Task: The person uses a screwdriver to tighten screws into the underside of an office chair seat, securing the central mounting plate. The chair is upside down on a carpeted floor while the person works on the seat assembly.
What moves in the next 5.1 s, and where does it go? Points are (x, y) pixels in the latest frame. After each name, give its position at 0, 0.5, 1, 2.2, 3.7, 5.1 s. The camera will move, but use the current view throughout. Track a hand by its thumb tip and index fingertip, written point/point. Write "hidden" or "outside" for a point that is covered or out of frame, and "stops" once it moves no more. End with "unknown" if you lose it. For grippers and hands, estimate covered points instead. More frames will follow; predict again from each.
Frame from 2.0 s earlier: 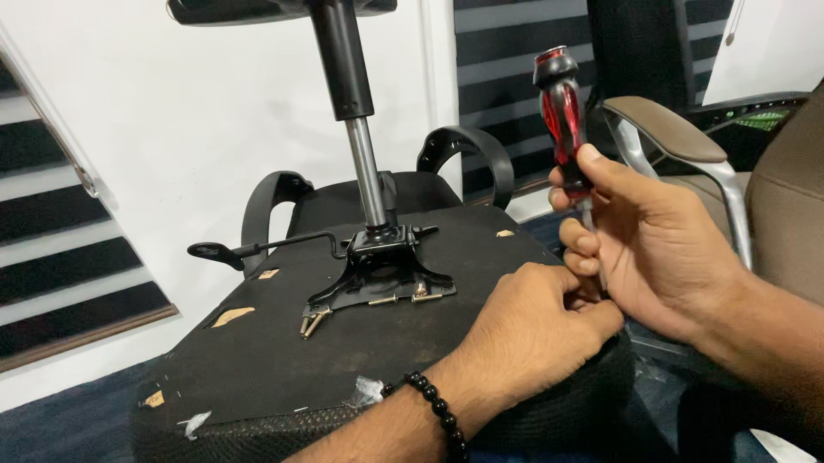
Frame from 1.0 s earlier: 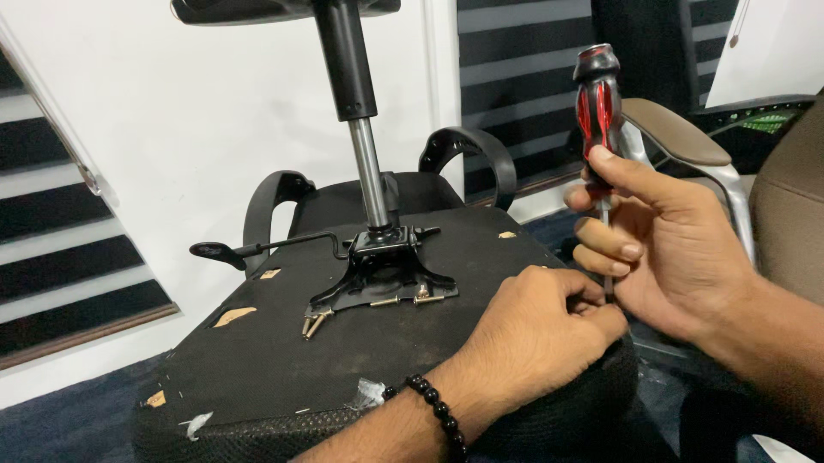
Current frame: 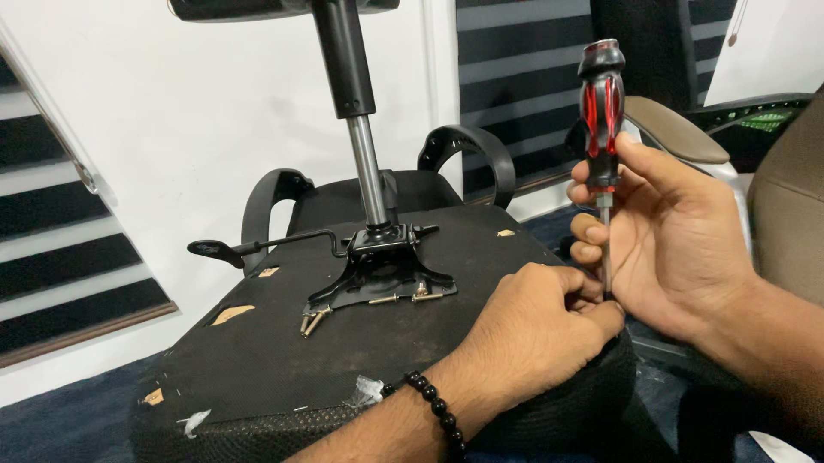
red and black screwdriver: (603, 159) (603, 161) (628, 158) (589, 162) stops
left hand: (616, 320)/(591, 337) (621, 322)/(604, 326) (619, 316)/(601, 321) (616, 321)/(598, 334) stops
right hand: (630, 136)/(584, 172) (621, 152)/(597, 180) (680, 122)/(591, 167) (612, 143)/(566, 181) (612, 139)/(567, 177) (614, 136)/(561, 179)

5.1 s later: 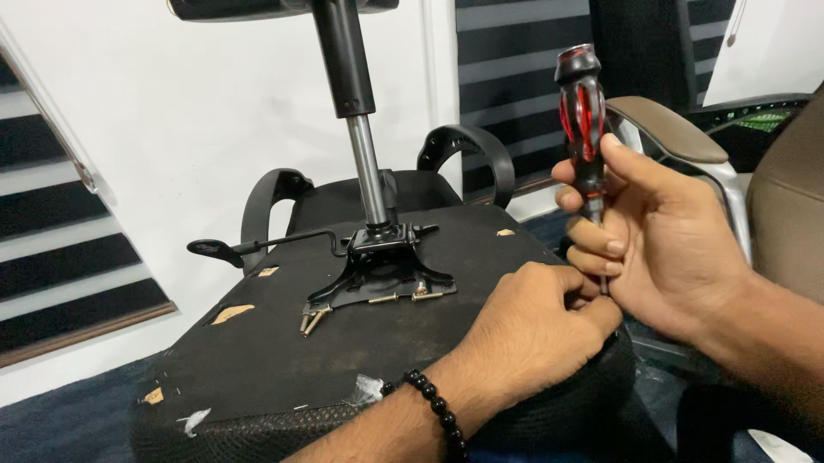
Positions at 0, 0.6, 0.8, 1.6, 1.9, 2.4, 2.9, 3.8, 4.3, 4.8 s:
red and black screwdriver: (587, 161) (595, 161) (581, 164) (582, 166) (595, 160) (585, 165) (595, 162) (591, 163) (584, 168) (604, 163)
right hand: (612, 135)/(560, 178) (625, 138)/(557, 178) (605, 149)/(567, 186) (602, 145)/(569, 180) (583, 164)/(590, 186) (600, 149)/(568, 182) (635, 130)/(556, 174) (630, 135)/(560, 179) (609, 152)/(569, 181) (634, 137)/(560, 176)

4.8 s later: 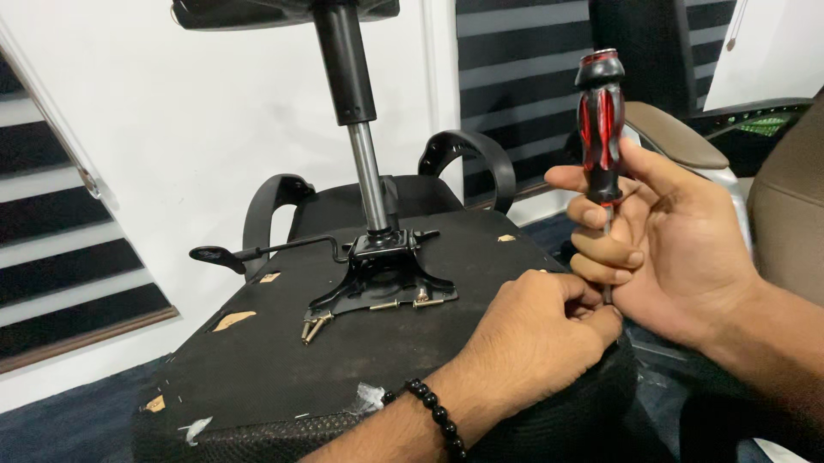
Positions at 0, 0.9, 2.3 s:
left hand: (614, 322)/(600, 330) (623, 333)/(587, 347) (621, 323)/(592, 338)
right hand: (632, 141)/(559, 180) (625, 138)/(572, 187) (622, 140)/(591, 180)

